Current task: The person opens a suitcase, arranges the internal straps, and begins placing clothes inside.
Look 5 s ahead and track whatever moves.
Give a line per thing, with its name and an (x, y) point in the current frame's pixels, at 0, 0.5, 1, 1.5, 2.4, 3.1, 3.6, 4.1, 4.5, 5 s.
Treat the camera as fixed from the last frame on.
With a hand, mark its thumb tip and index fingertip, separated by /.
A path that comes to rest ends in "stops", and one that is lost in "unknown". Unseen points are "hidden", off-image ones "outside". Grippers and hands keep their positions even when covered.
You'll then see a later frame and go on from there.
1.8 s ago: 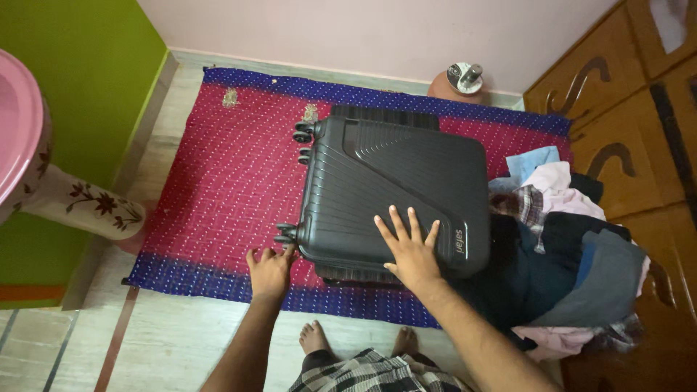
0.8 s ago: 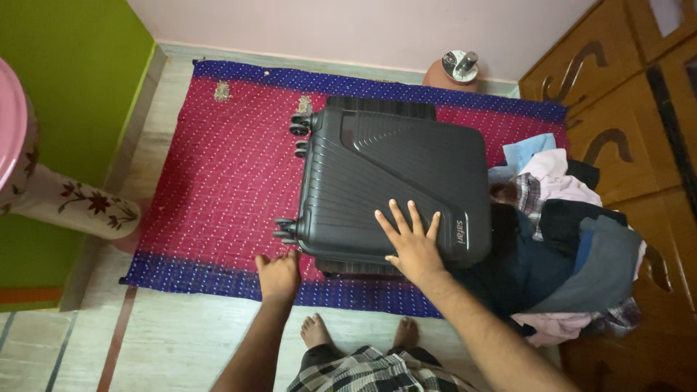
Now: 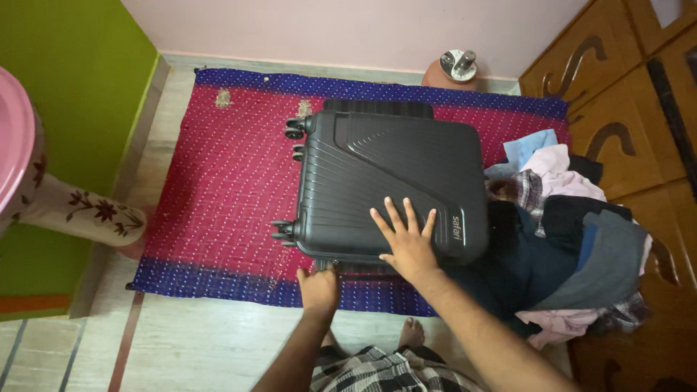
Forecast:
black hard-shell suitcase: (390, 189) (391, 189) (390, 190) (389, 191) (390, 185) (389, 177) (388, 169) (384, 157) stops
left hand: (328, 277)/(330, 276) (299, 260)/(300, 264) (300, 258)/(297, 242) (298, 259)/(293, 243) (281, 242)/(284, 238) (289, 190)/(290, 191) (285, 153)/(285, 160) (291, 127)/(295, 131) (311, 117)/(315, 119) (317, 119)/(321, 117)
right hand: (381, 258)/(372, 211) (386, 258)/(376, 211) (351, 262)/(320, 211) (323, 251)/(292, 220) (323, 239)/(295, 217) (319, 228)/(300, 211) (321, 228)/(310, 218) (326, 231)/(317, 219) (321, 223)/(319, 217) (316, 226)/(313, 219)

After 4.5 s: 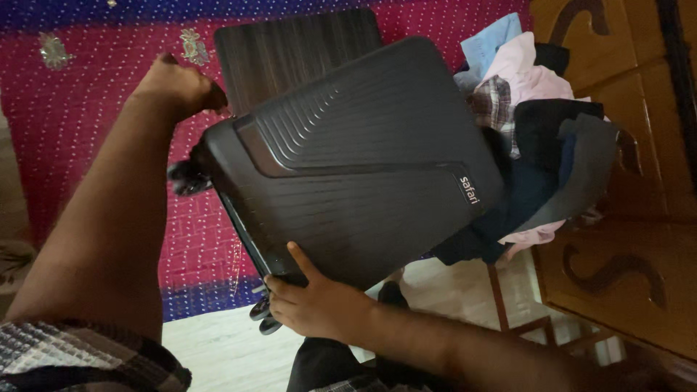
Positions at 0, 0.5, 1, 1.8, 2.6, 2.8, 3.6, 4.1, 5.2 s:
black hard-shell suitcase: (351, 169) (346, 172) (362, 190) (363, 227) (366, 231) (370, 233) (371, 233) (377, 249) (386, 261)
left hand: (212, 106)/(219, 105) (224, 108)/(229, 101) (203, 115)/(205, 105) (264, 320)/(237, 285) (299, 349)/(234, 294) (301, 356)/(237, 301) (283, 352)/(235, 309) (275, 365)/(226, 312) (154, 220)/(31, 209)
right hand: (291, 312)/(285, 303) (285, 317)/(277, 307) (282, 334)/(256, 320) (360, 325)/(355, 305) (453, 250)/(491, 206) (455, 254)/(494, 211) (467, 262)/(479, 234) (483, 268)/(487, 242) (546, 187)/(589, 139)

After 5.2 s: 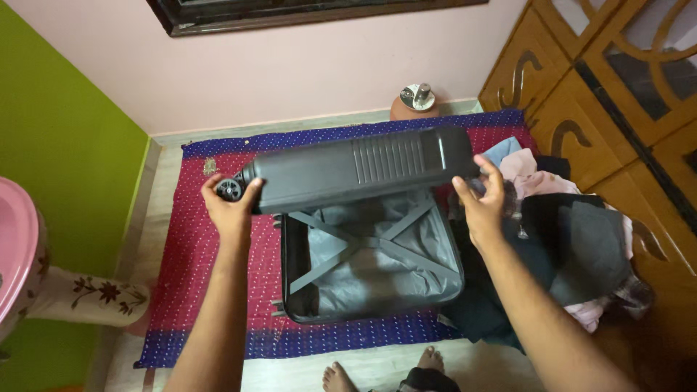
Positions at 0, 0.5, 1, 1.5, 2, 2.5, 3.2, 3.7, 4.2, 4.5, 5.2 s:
black hard-shell suitcase: (365, 223) (372, 218) (366, 210) (361, 201) (358, 199) (360, 208) stops
left hand: (260, 183)/(219, 177) (240, 168)/(235, 177) (242, 164)/(252, 157) (266, 153)/(250, 141) (274, 136)/(262, 114) (279, 146)/(268, 118) (284, 151)/(280, 123) (291, 192)/(286, 172) (286, 246)/(283, 219) (289, 284)/(282, 255) (320, 295)/(328, 273)
right hand: (454, 183)/(475, 159) (458, 152)/(478, 133) (440, 154)/(463, 129) (429, 150)/(443, 123) (422, 141)/(430, 109) (418, 137)/(421, 105) (411, 138)/(413, 108) (415, 166)/(416, 143) (432, 217)/(434, 188) (452, 255)/(450, 223) (417, 288)/(411, 263)

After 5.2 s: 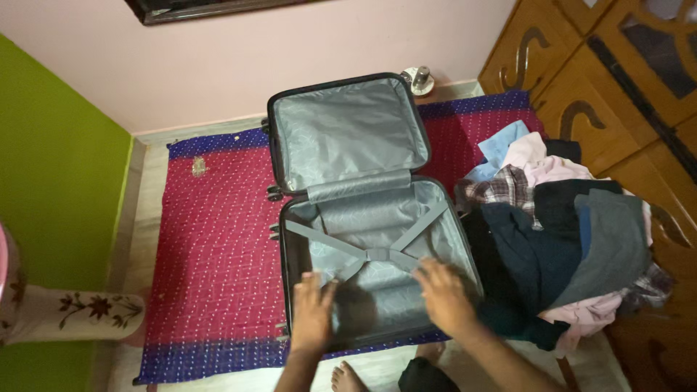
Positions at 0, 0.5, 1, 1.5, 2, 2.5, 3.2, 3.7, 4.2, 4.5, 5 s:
grey elastic buckle strap: (351, 255) (351, 255) (351, 255) (351, 255) (351, 255) (351, 255) (347, 264) (350, 269) (329, 269) (317, 257) (320, 269)
grey elastic buckle strap: (405, 253) (405, 253) (405, 253) (405, 253) (405, 253) (405, 253) (414, 254) (414, 254) (425, 248) (437, 237) (441, 240)
left hand: (324, 307)/(331, 282) (362, 312)/(365, 284) (377, 299)/(362, 280) (370, 276)/(364, 256) (373, 275)/(363, 263) (381, 290)/(373, 281) (365, 263)/(368, 259) (370, 263)/(375, 264) (343, 265)/(347, 260) (335, 279)/(339, 253) (346, 307)/(332, 281)
right hand: (427, 294)/(419, 268) (406, 302)/(390, 278) (400, 305)/(391, 273) (380, 296)/(372, 262) (380, 281)/(386, 246) (389, 288)/(385, 277) (392, 263)/(391, 260) (395, 262)/(389, 258) (405, 251)/(400, 246) (429, 258)/(421, 239) (426, 293)/(424, 265)

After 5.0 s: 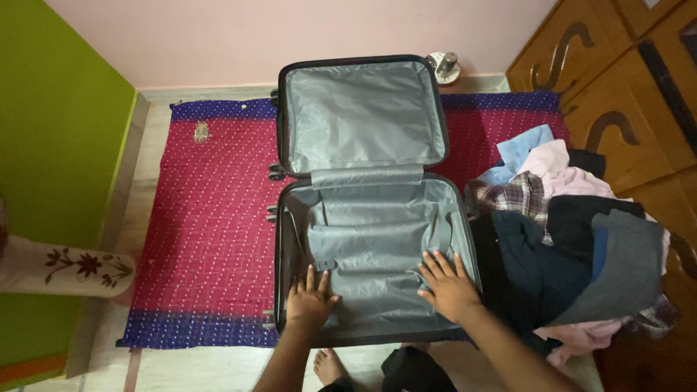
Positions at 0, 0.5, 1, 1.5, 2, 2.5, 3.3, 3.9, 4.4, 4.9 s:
black hard-shell suitcase: (368, 196) (368, 196) (368, 196) (377, 194) (376, 199) (390, 190) stops
dark navy garment: (531, 265) (531, 265) (531, 265) (531, 265) (531, 265) (531, 265) (528, 272) (534, 277) (563, 275) (568, 276)
left hand: (337, 298)/(324, 270) (352, 309)/(337, 282) (347, 308)/(338, 283) (365, 304)/(351, 283) (444, 304)/(430, 277) (486, 307)/(472, 264) (513, 303)/(509, 280) (494, 275)/(481, 270) (545, 249)/(517, 256) (517, 242)/(513, 243)
right hand: (420, 294)/(422, 265) (398, 301)/(406, 275) (412, 314)/(428, 301) (431, 329)/(444, 310) (469, 329)/(473, 304) (500, 293)/(506, 270) (491, 293)/(506, 282) (531, 286)/(539, 278) (562, 310)/(566, 304) (573, 337)/(579, 341)

